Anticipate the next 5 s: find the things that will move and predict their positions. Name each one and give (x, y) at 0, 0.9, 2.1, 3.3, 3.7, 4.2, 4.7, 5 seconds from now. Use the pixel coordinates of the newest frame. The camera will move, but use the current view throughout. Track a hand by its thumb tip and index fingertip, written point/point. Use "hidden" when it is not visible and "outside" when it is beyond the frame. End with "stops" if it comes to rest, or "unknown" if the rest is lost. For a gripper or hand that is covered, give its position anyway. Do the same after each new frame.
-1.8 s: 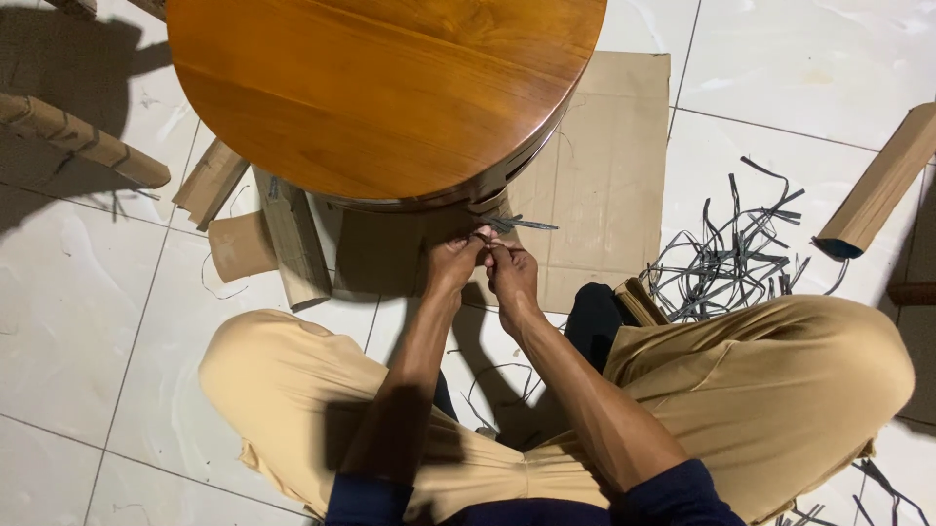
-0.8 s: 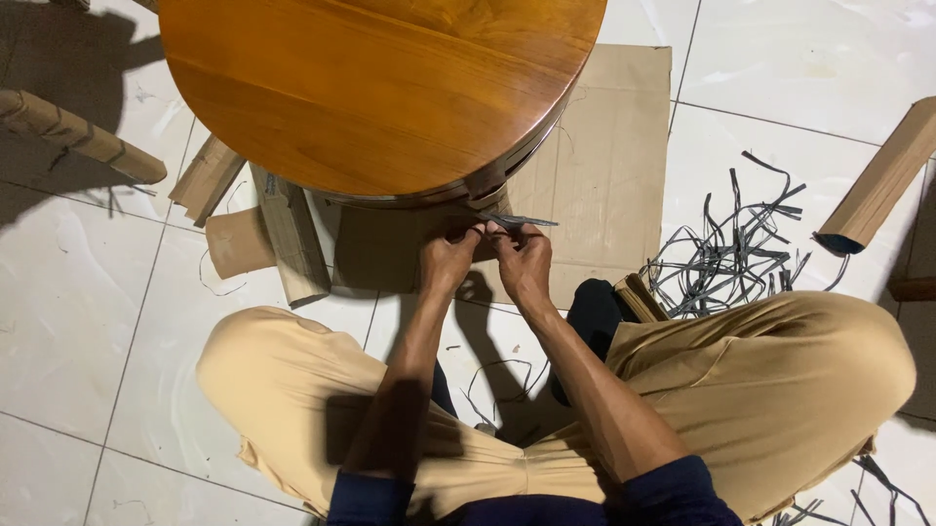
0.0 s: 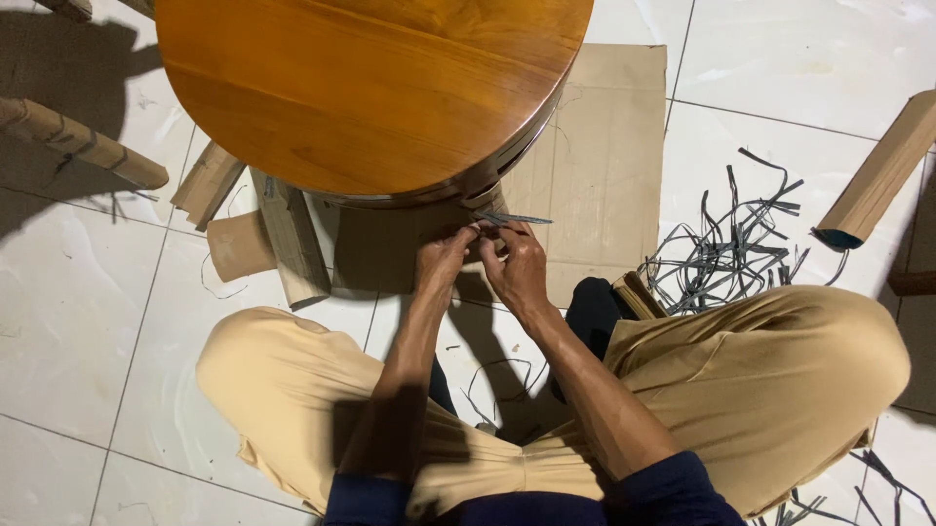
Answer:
left hand: (478, 227)/(470, 243) (477, 237)/(476, 232) (469, 227)/(476, 229) (457, 233)/(455, 254) (473, 227)/(458, 244) (477, 229)/(474, 248) (484, 230)/(474, 241) (481, 226)/(465, 243)
right hand: (482, 236)/(485, 239) (486, 227)/(487, 235) (499, 233)/(494, 228) (498, 226)/(497, 233) (496, 221)/(498, 229) (481, 237)/(481, 244) (481, 245)/(477, 241) (489, 235)/(486, 234)

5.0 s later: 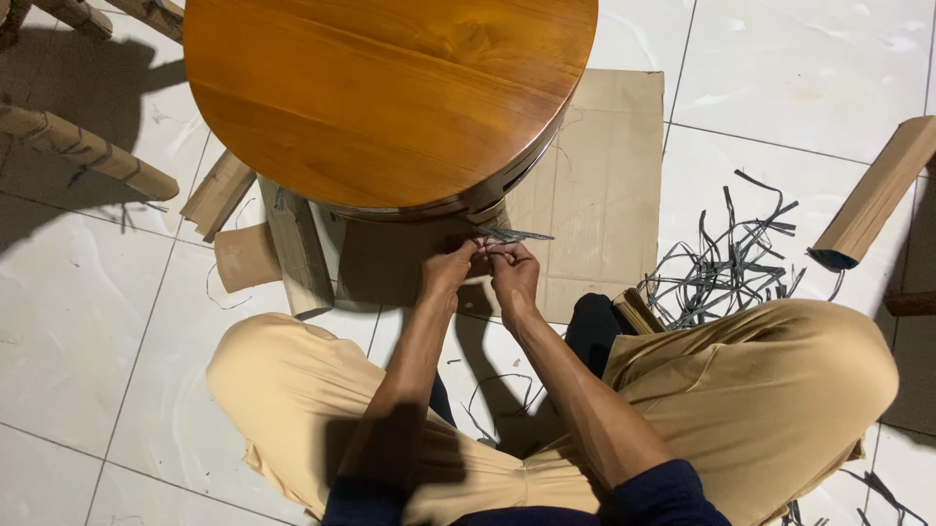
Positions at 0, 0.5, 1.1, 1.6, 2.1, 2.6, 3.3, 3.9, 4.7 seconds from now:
left hand: (482, 243)/(465, 259) (475, 249)/(465, 257) (476, 252)/(463, 254) (472, 248)/(468, 258) (460, 241)/(460, 269) (466, 237)/(468, 257) (473, 260)/(477, 257) (514, 272)/(507, 267) (516, 269)/(512, 262)
right hand: (489, 252)/(486, 250) (485, 248)/(480, 253) (489, 238)/(482, 260) (485, 233)/(478, 263) (496, 237)/(489, 244) (505, 240)/(499, 243) (588, 258)/(589, 256) (683, 287)/(687, 285) (686, 233)/(687, 236)

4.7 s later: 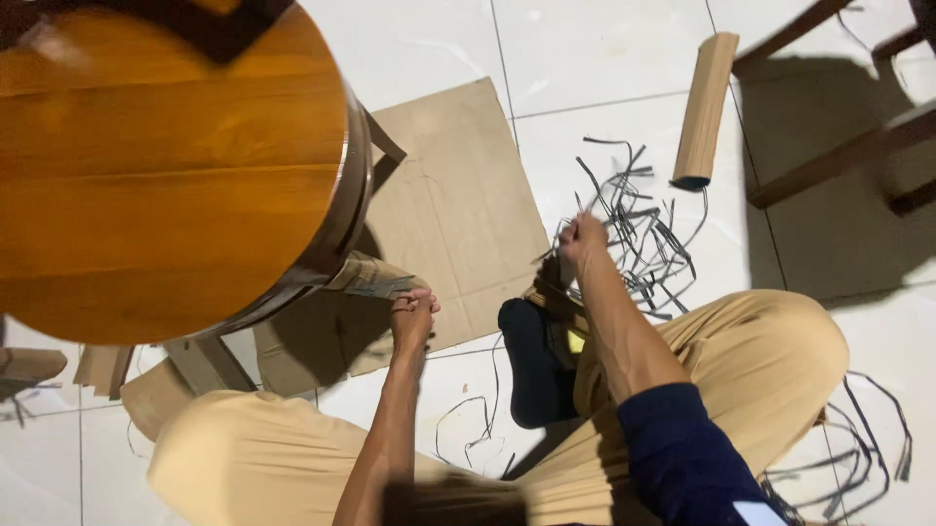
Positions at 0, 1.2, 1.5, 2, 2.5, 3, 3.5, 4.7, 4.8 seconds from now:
dark plastic tie strip: (567, 238) (415, 267) (386, 295) (384, 307) (390, 305) (388, 306) (388, 308) (388, 303) (384, 300)
left hand: (432, 300)/(428, 293) (367, 297)/(368, 302) (374, 298)/(380, 303) (375, 302)/(378, 305) (384, 320)/(387, 317) (377, 320)/(380, 319) (378, 317)/(383, 315) (376, 302)/(380, 302) (381, 303)/(382, 297)
right hand: (580, 209)/(581, 212) (411, 267)/(408, 268) (406, 287)/(406, 287) (386, 289)/(389, 293) (389, 291)/(400, 289) (391, 303)/(394, 307) (394, 315)/(392, 310) (389, 310)/(390, 305) (384, 298)/(391, 303)

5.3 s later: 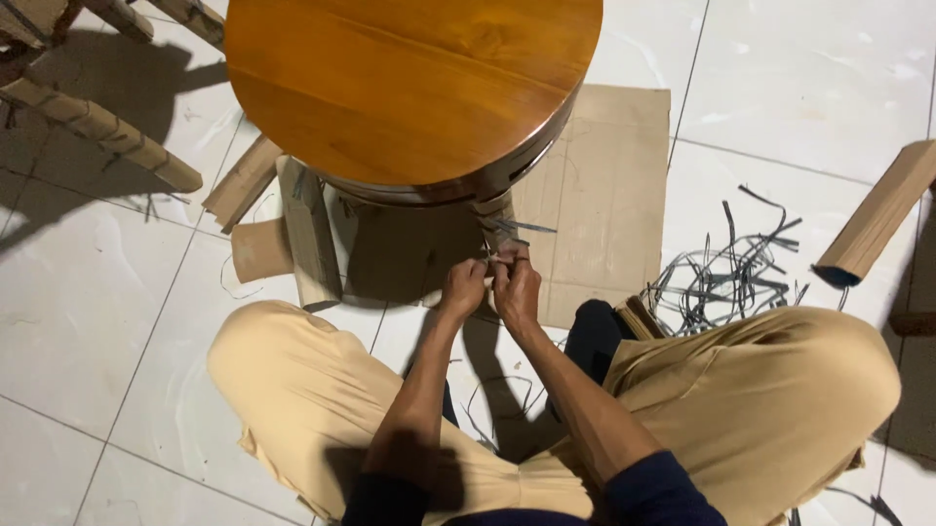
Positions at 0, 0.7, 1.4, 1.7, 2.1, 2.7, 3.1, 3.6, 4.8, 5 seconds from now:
dark plastic tie strip: (493, 262) (501, 254) (503, 258) (505, 259) (504, 259) (503, 275) (497, 278) stops
left hand: (480, 263)/(483, 274) (466, 265)/(453, 266) (493, 265)/(481, 274) (484, 260)/(482, 272) (491, 253)/(486, 262) (500, 268)/(495, 276) (503, 267)/(500, 277) (494, 272)/(495, 283) (491, 281)/(490, 279) (488, 279)/(491, 278)
right hand: (499, 260)/(497, 255) (531, 253)/(528, 252) (514, 259)/(510, 261) (518, 255)/(518, 262) (499, 271)/(494, 269) (513, 279)/(527, 260) (505, 271)/(508, 277) (500, 273)/(501, 278) (508, 281)/(504, 273) (509, 280)/(503, 273)

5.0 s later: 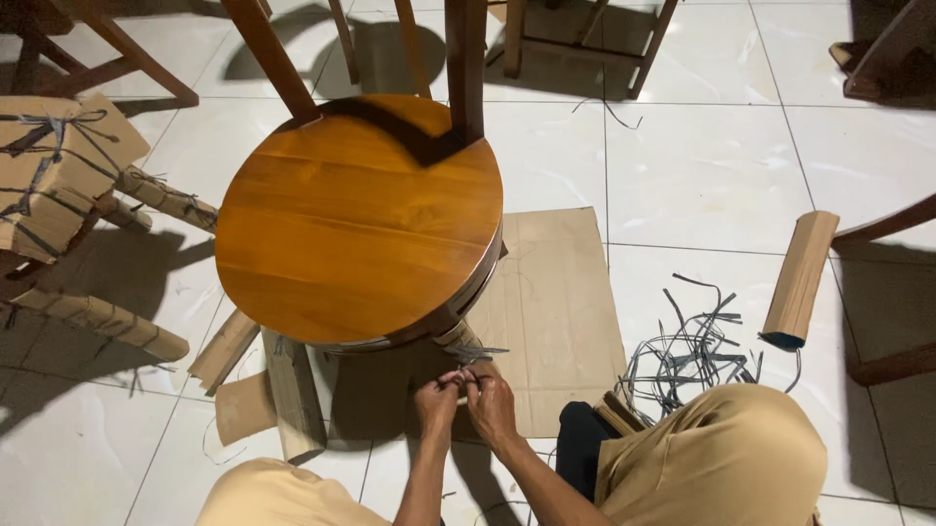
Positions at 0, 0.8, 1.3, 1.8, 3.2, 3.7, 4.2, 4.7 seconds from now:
dark plastic tie strip: (458, 378) (463, 361) (461, 366) (463, 360) hidden hidden hidden hidden
left hand: (456, 382)/(459, 379) (462, 366)/(458, 361) (459, 365)/(456, 363) (445, 363)/(454, 371) (378, 351)/(367, 358) (423, 384)/(422, 387) (433, 387)/(439, 388) (448, 397)/(436, 390)
right hand: (471, 380)/(466, 374) (465, 352)/(464, 363) (464, 352)/(462, 366) (475, 350)/(465, 360) (502, 377)/(497, 375) (743, 473)/(721, 471) (682, 374)/(685, 379) (769, 374)/(765, 373)

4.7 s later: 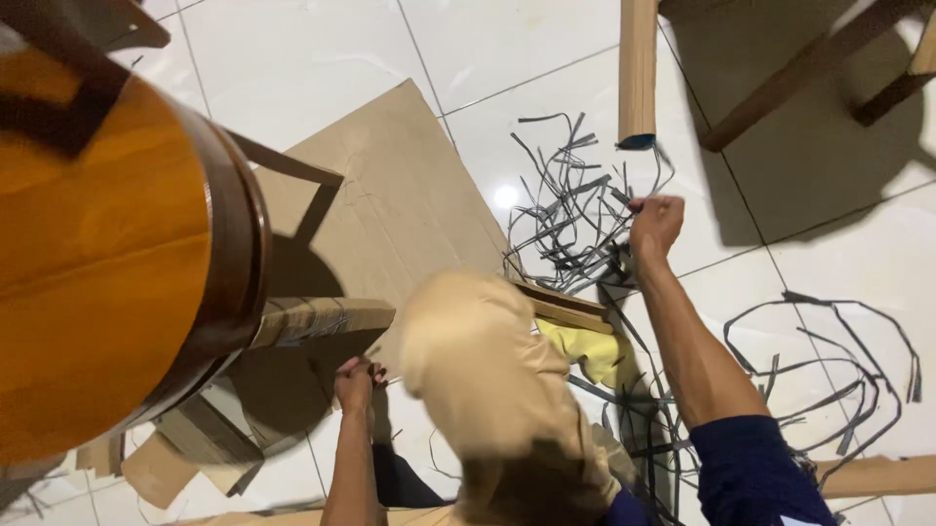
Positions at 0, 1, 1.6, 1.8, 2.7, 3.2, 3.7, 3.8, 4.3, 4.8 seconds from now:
dark plastic tie strip: (629, 207) (381, 250) (396, 298) (384, 310) (389, 323) (383, 322) (394, 330) (398, 330) (388, 325) (387, 318)
left hand: (370, 364)/(359, 361) (351, 319)/(348, 325) (339, 334)/(331, 320) (380, 322)/(384, 328) (383, 327)/(392, 324) (386, 321)/(390, 318) (386, 317)/(379, 325) (388, 317)/(379, 325) (378, 323)/(376, 329) (389, 325)/(382, 330)
right hand: (651, 200)/(647, 200) (385, 248)/(388, 250) (385, 294)/(382, 290) (385, 299)/(384, 296) (383, 315)/(384, 327) (377, 323)/(381, 336) (395, 326)/(401, 335) (397, 326)/(404, 336) (396, 312)/(399, 314) (390, 310)/(392, 313)

